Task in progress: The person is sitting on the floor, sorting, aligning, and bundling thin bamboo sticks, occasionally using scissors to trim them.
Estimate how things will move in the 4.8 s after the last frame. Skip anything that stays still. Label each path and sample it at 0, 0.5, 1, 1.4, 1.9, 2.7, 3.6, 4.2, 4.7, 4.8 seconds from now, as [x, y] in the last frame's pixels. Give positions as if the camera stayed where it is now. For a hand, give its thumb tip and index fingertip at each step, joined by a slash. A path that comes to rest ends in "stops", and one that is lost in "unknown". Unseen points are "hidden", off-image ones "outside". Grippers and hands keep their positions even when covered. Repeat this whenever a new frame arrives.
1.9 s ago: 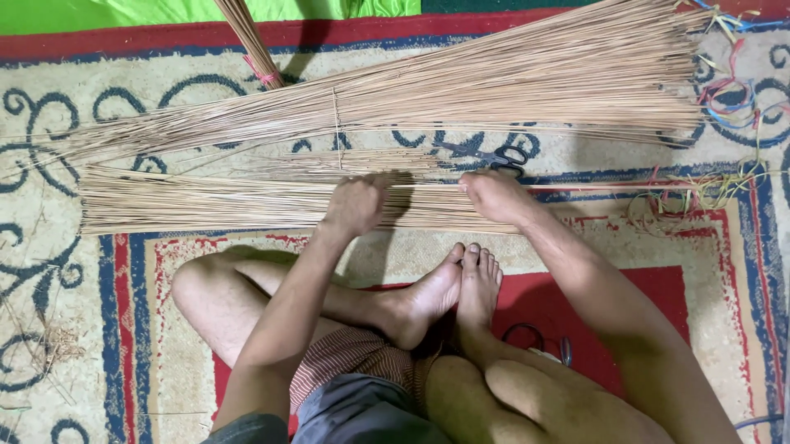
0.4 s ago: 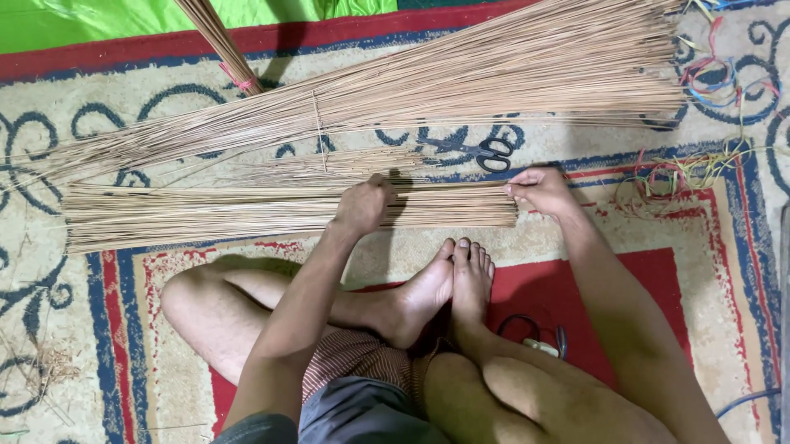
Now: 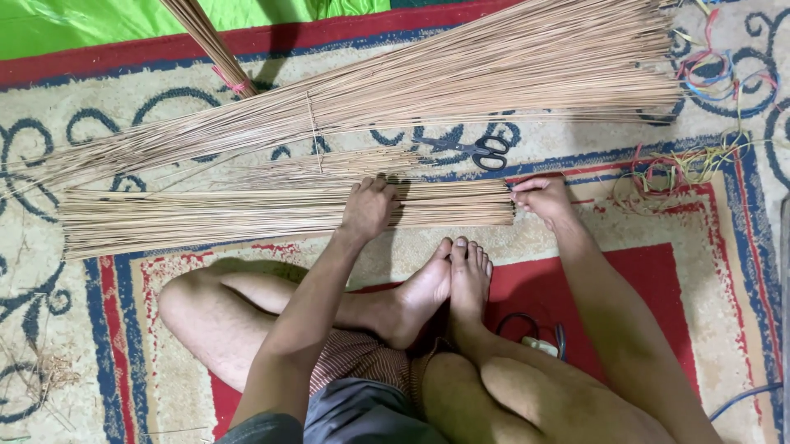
left hand: [393, 206]/[391, 199] [391, 202]/[385, 195] [388, 205]/[382, 190] [388, 207]/[383, 189] [337, 160]/[333, 155] [343, 168]/[350, 165] [263, 127]/[263, 122] [333, 208]/[342, 199] [304, 203]/[306, 205] [295, 200]/[297, 200]
right hand: [512, 197]/[515, 187] [513, 190]/[515, 181] [516, 184]/[515, 180] [515, 182]/[509, 187] [482, 171]/[479, 168] [442, 168]/[441, 161] [438, 174]/[440, 168] [389, 189]/[372, 169] [428, 167]/[424, 165] [436, 165]/[437, 162]

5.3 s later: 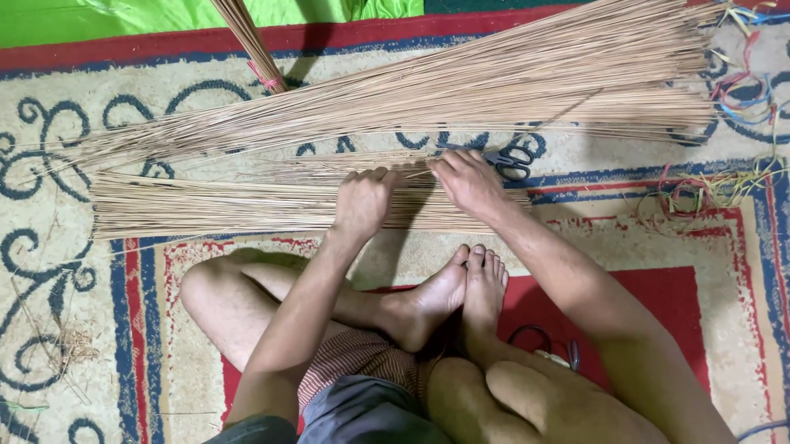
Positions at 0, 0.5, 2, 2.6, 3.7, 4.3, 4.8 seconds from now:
few long thin bamboo sticks: [370, 185] [367, 188] [332, 197] [334, 195] [344, 199] [350, 189] [347, 189]
left hand: [390, 183]/[392, 187] [377, 187]/[379, 187] [435, 203]/[448, 202] [438, 207]/[447, 208] [442, 192]/[443, 193] [445, 177]/[442, 183] [448, 187]/[445, 194]
right hand: [437, 171]/[437, 168] [449, 169]/[449, 167] [534, 208]/[533, 203] [532, 212]/[532, 209] [549, 180]/[549, 166] [555, 155]/[565, 144] [543, 158]/[544, 134]

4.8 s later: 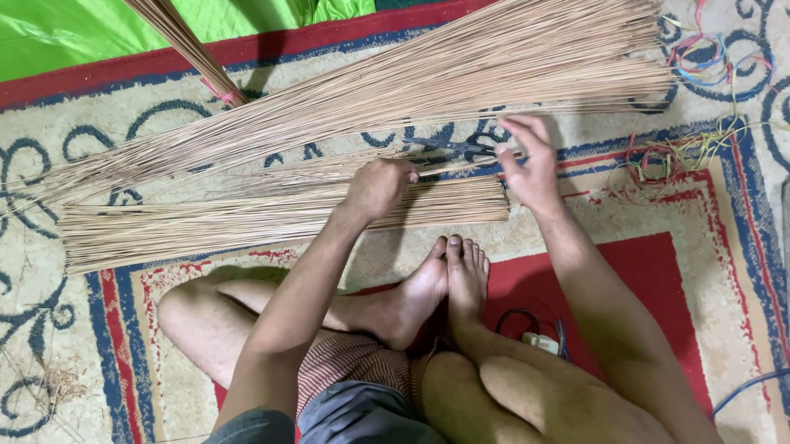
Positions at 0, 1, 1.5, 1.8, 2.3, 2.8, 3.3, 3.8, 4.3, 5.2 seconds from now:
black-handled scissors: [457, 147] [457, 147] [457, 147] [457, 147] [457, 147] [457, 147] [457, 147] [457, 147] [459, 144] [348, 162]
few long thin bamboo sticks: [309, 195] [403, 186] [411, 185] [438, 178] [466, 195] [480, 200] [477, 208] [480, 216] [475, 219] [424, 213]
left hand: [411, 182]/[409, 189] [408, 197]/[412, 198] [399, 203]/[399, 208] [371, 192]/[373, 190] [394, 207]/[402, 200] [356, 201]/[363, 196] [360, 191]/[355, 187] [324, 181]/[321, 169] [326, 188]/[325, 179] [344, 187]/[346, 179]
right hand: [499, 142]/[497, 118] [448, 193]/[446, 193] [440, 198]/[441, 198] [477, 182]/[478, 184] [441, 200]/[442, 202] [431, 199]/[428, 203] [409, 197]/[404, 203] [419, 204]/[411, 210] [483, 156]/[486, 138] [368, 183]/[386, 149]

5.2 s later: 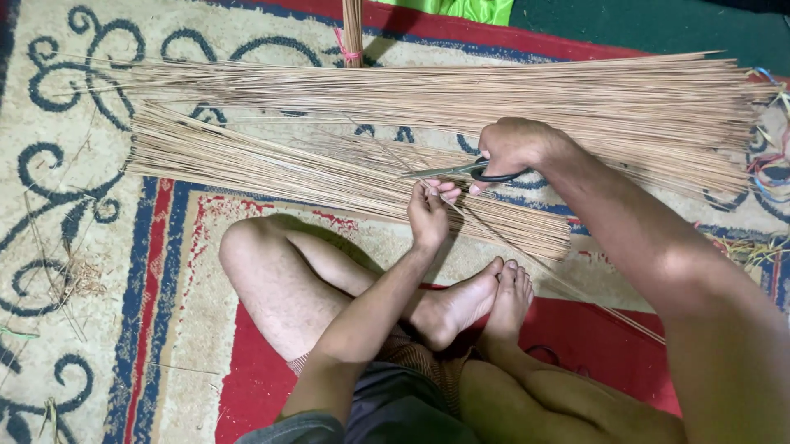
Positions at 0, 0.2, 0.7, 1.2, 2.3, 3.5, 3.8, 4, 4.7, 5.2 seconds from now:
black-handled scissors: [464, 170] [466, 170] [469, 176] [465, 184] [481, 179] [532, 178] stops
few long thin bamboo sticks: [500, 239] [496, 239] [502, 244] [506, 255] [531, 268] [568, 221] [572, 214] [572, 215] [548, 208] [478, 194]
left hand: [430, 189]/[434, 182] [432, 191]/[438, 183] [435, 194]/[440, 186] [438, 200]/[444, 192] [445, 208]/[449, 201] [342, 138]/[334, 133] [453, 177]/[460, 159] [447, 187]/[457, 184] [460, 196]/[465, 187] [399, 187]/[405, 186]
right hand: [476, 196]/[500, 170] [478, 196]/[502, 171] [479, 200]/[500, 174] [483, 200]/[496, 178] [498, 201]/[514, 182] [507, 198]/[498, 206] [482, 187]/[475, 194] [487, 195]/[480, 202] [502, 200]/[493, 204] [527, 210]/[523, 211]

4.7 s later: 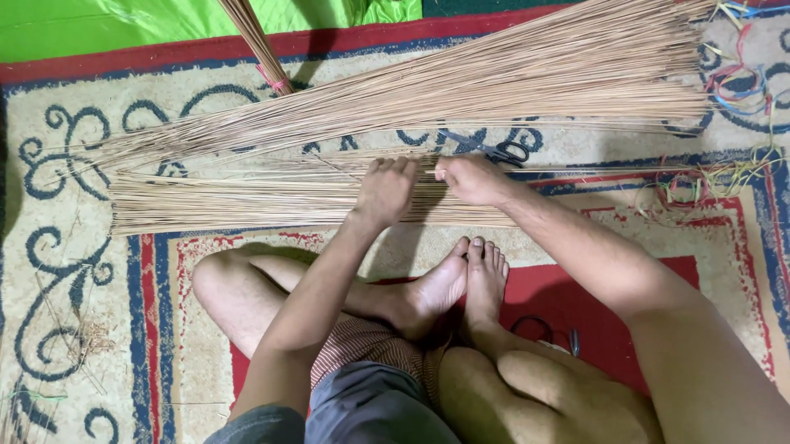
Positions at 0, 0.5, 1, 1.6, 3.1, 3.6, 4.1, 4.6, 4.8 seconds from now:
few long thin bamboo sticks: [494, 171] [430, 174] [355, 178] [324, 185] [323, 178] hidden hidden hidden hidden
left hand: [408, 181]/[412, 170] [353, 186]/[360, 184] [407, 188]/[417, 181] [395, 190]/[400, 186] [395, 190]/[391, 183] [386, 193]/[385, 186] [394, 198]/[392, 188] stops
right hand: [446, 175]/[441, 180] [481, 179]/[480, 181] [447, 183]/[445, 186] [520, 185]/[513, 190] [544, 191]/[538, 185] [539, 199]/[533, 191] [537, 194]/[530, 190] [535, 196]/[530, 200] [534, 198]/[529, 201]

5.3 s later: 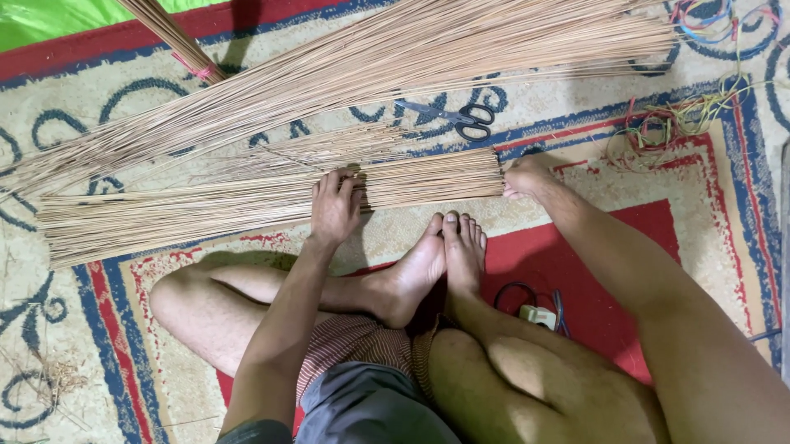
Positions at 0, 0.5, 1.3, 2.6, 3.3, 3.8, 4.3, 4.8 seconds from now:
few long thin bamboo sticks: hidden hidden hidden hidden hidden [309, 114] [342, 126] [344, 155]
left hand: [359, 194]/[358, 186] [358, 195]/[357, 188] [304, 179]/[300, 168] [332, 177]/[324, 180] [327, 157]/[320, 158] [293, 122]/[287, 121] [312, 138]/[309, 127] [282, 176]/[281, 175]
right hand: [509, 175]/[510, 177] [511, 175]/[507, 180] [417, 141]/[415, 136] [406, 171]/[403, 171] [398, 135]/[396, 131] [391, 126]/[385, 125] [367, 124]/[357, 108] [419, 143]/[419, 139]

